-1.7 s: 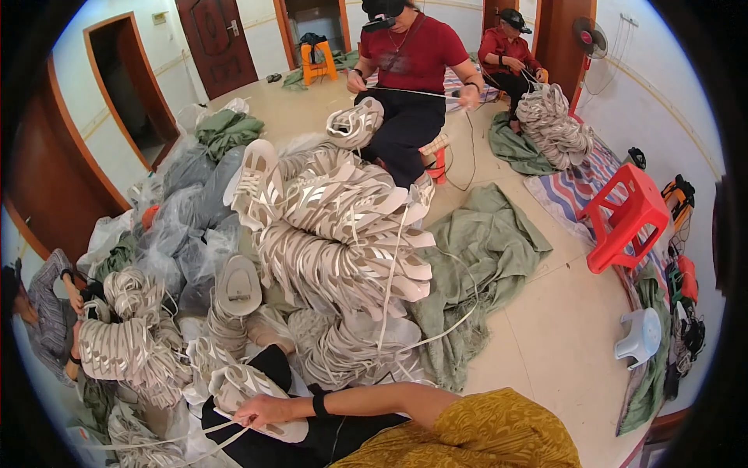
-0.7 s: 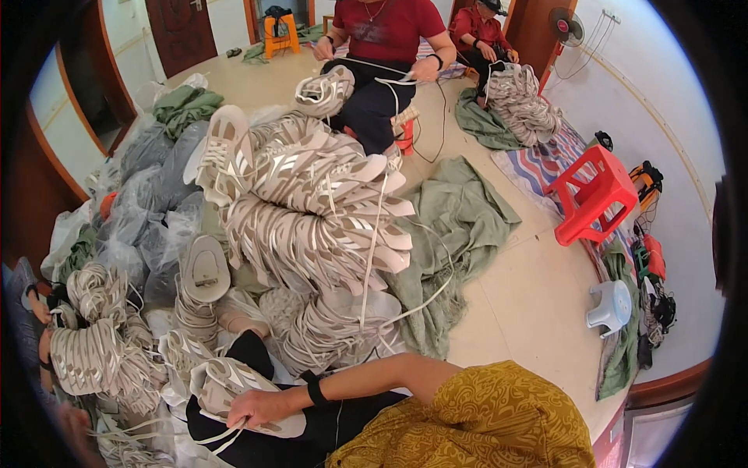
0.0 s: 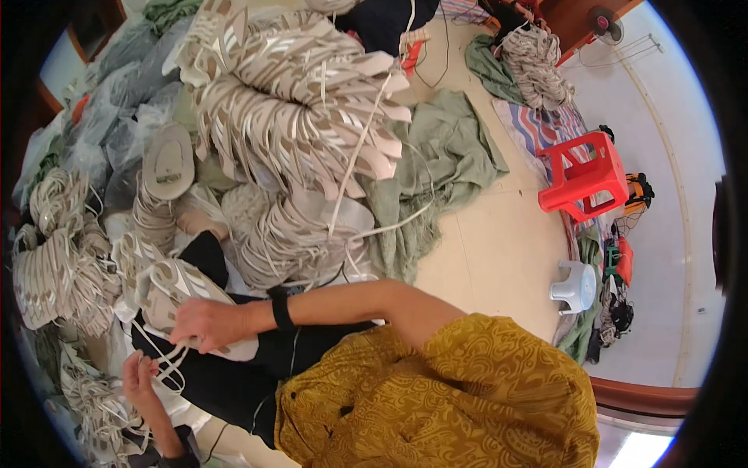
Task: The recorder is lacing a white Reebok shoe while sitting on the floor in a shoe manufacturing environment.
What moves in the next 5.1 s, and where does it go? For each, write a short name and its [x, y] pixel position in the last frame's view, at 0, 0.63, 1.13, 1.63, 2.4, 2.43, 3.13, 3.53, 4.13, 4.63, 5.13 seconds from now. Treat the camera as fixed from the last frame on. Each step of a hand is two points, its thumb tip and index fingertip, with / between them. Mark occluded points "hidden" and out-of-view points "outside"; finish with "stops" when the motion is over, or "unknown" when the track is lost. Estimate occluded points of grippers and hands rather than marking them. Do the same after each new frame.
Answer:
left hand: [140, 359]/[139, 352] [152, 371]/[151, 361] [209, 392]/[209, 385] [203, 392]/[202, 386] [201, 389]/[201, 383] [201, 389]/[201, 383] [203, 389]/[200, 381] [204, 388]/[201, 379] [201, 389]/[197, 378] [195, 383]/[191, 375] [198, 387]/[197, 380]
right hand: [203, 348]/[180, 340] [381, 329]/[377, 326] [406, 340]/[406, 339] [391, 334]/[395, 332] [340, 202]/[336, 197] [342, 198]/[336, 192] [365, 314]/[361, 308] [398, 337]/[396, 330] [396, 336]/[395, 337] [404, 342]/[404, 343] [385, 339]/[385, 334]

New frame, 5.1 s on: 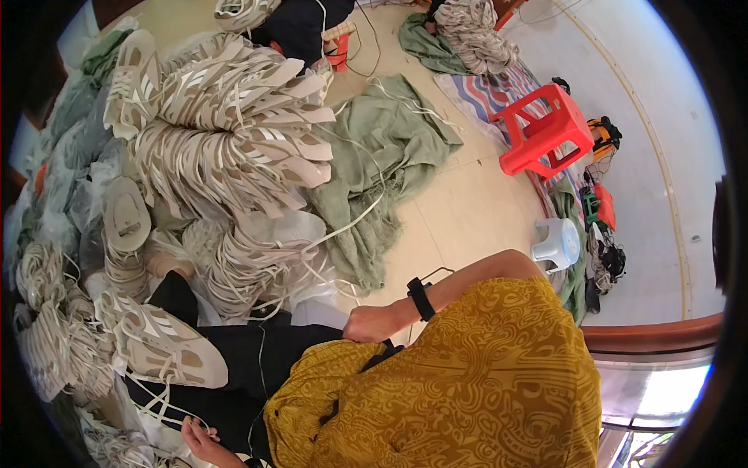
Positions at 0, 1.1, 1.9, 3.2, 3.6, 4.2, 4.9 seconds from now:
flat white shoelace: [158, 399] [159, 377] [156, 407] [140, 401] [151, 417] [226, 412] [171, 390]
left hand: [194, 424]/[192, 418] [195, 409]/[189, 405] [176, 446]/[168, 438] [81, 423]/[81, 416] unknown
right hand: [357, 343]/[357, 338] [370, 305]/[369, 306] [268, 297]/[262, 296] [171, 418]/[107, 371] outside/[211, 461] outside [225, 394]/[201, 391]

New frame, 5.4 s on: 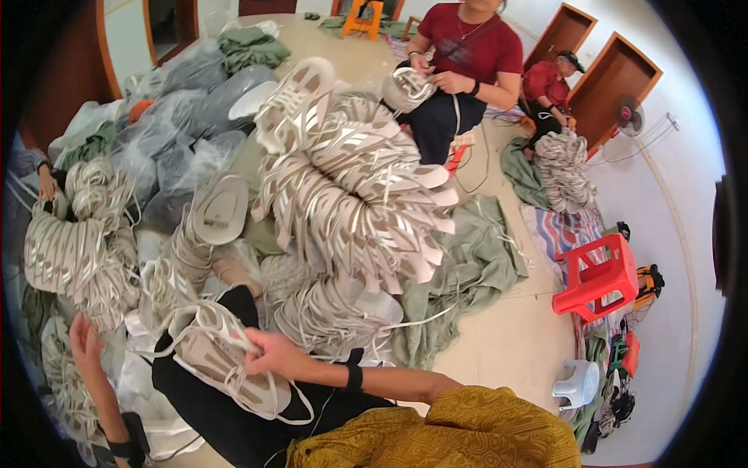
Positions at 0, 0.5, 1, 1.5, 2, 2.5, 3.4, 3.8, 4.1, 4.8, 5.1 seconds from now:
white and beige Reebok shoe upper: [226, 357] [235, 351] [240, 345] [234, 345] [229, 351] stops
flat white shoelace: [240, 363] [269, 356] [301, 334] [333, 346] [320, 343] [232, 393] [243, 353] stops
thin white cord: [235, 459] [235, 459] [235, 459] [239, 447] [215, 455] [150, 456] hidden hidden hidden hidden hidden
left hand: [83, 329]/[78, 316] [159, 437]/[159, 430] [258, 458]/[262, 459] [254, 435]/[255, 439] [225, 467]/outside outside/[166, 465] [132, 402]/[138, 398] outside outside [187, 458]/[182, 451] [197, 459]/[192, 453]
right hand: [251, 368]/[232, 339] [265, 361]/[251, 347] [270, 335]/[261, 326] [273, 335]/[278, 326] [285, 265]/[278, 254] [223, 381]/[203, 374] [460, 248]/[463, 238] [453, 254]/[451, 257] [452, 237]/[452, 230] [289, 380]/[274, 371] [303, 386]/[286, 380]

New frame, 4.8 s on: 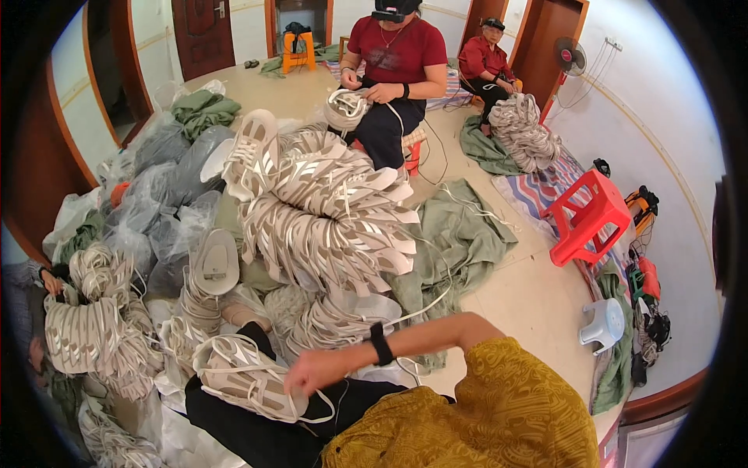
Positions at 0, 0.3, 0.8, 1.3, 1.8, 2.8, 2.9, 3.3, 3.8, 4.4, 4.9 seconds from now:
flat white shoelace: [259, 378] [259, 378] [259, 378] [259, 378] [259, 378] [260, 388] [259, 387] [252, 376] [237, 347] [297, 328] [262, 366]
left hand: outside outside outside outside [247, 465]/[253, 463] [268, 412]/[245, 404] [270, 409]/[248, 401] [257, 410]/[247, 401] [264, 413]/[257, 407] [291, 416]/[277, 406] [232, 412]/[235, 408]
right hand: [307, 393]/[293, 389] [323, 398]/[307, 396] [345, 361]/[336, 357] [396, 298]/[388, 296] [428, 250]/[423, 247] [265, 375]/[238, 355] [263, 373]/[238, 356] [252, 361]/[230, 342] [252, 331]/[222, 299] [369, 170]/[353, 130] [365, 152]/[353, 134]

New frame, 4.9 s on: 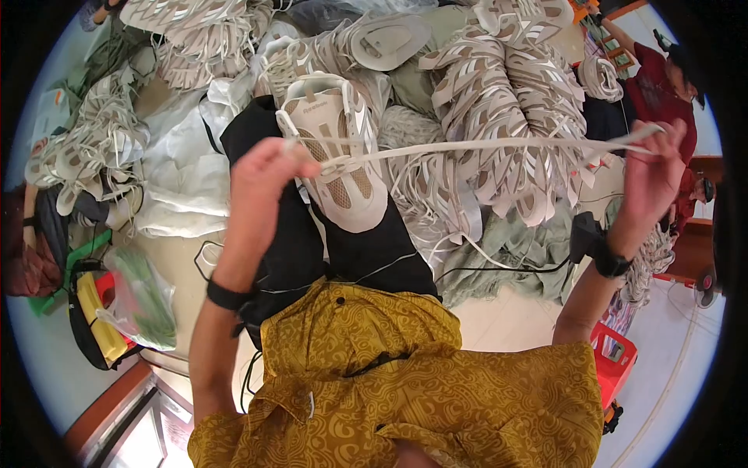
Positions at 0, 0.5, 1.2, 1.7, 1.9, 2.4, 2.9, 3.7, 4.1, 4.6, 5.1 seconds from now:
flat white shoelace: [432, 147] [335, 147] [307, 156] [221, 163] [274, 193] [319, 273] [307, 207] [338, 154] [334, 158] [330, 155] [320, 156]
left hand: [299, 155]/[305, 156] [75, 143]/[87, 128] unknown
right hand: [673, 153]/[676, 135] [599, 128]/[597, 106] [279, 348]/[275, 339] [332, 154]/[321, 139] [315, 132]/[305, 122] [351, 199]/[329, 194] [315, 139]/[287, 121] [450, 92]/[441, 60] [352, 142]/[329, 139] [350, 137]/[327, 130] [355, 148]/[346, 139]

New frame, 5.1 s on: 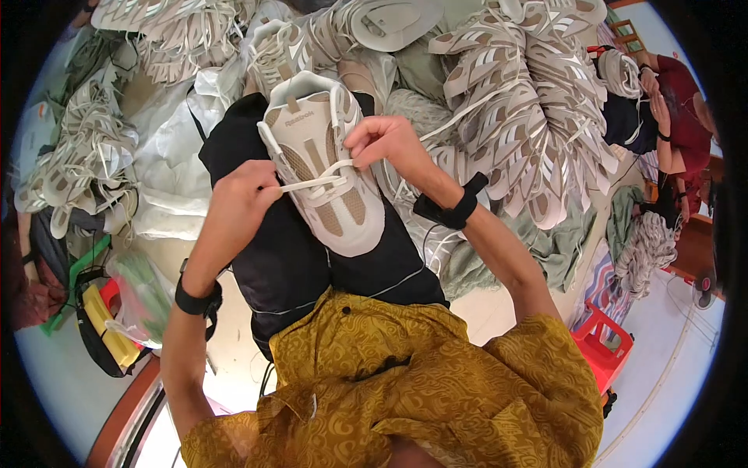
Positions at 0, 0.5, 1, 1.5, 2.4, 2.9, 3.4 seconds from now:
white and beige Reebok shoe upper: [324, 165] [320, 167] [312, 175] [314, 182] [300, 177] [307, 182] [309, 174]
left hand: [272, 187]/[269, 183] [271, 180]/[270, 181] [276, 149]/[258, 115] [278, 157]/[257, 127] [249, 207]/[250, 194] [211, 215]/[213, 208] [151, 215]/[148, 211]
right hand: [359, 158]/[348, 148] [377, 129]/[366, 109] [343, 161]/[346, 116] [343, 168]/[341, 120] [392, 156]/[376, 131] [413, 141]/[400, 126] [429, 113]/[422, 106]

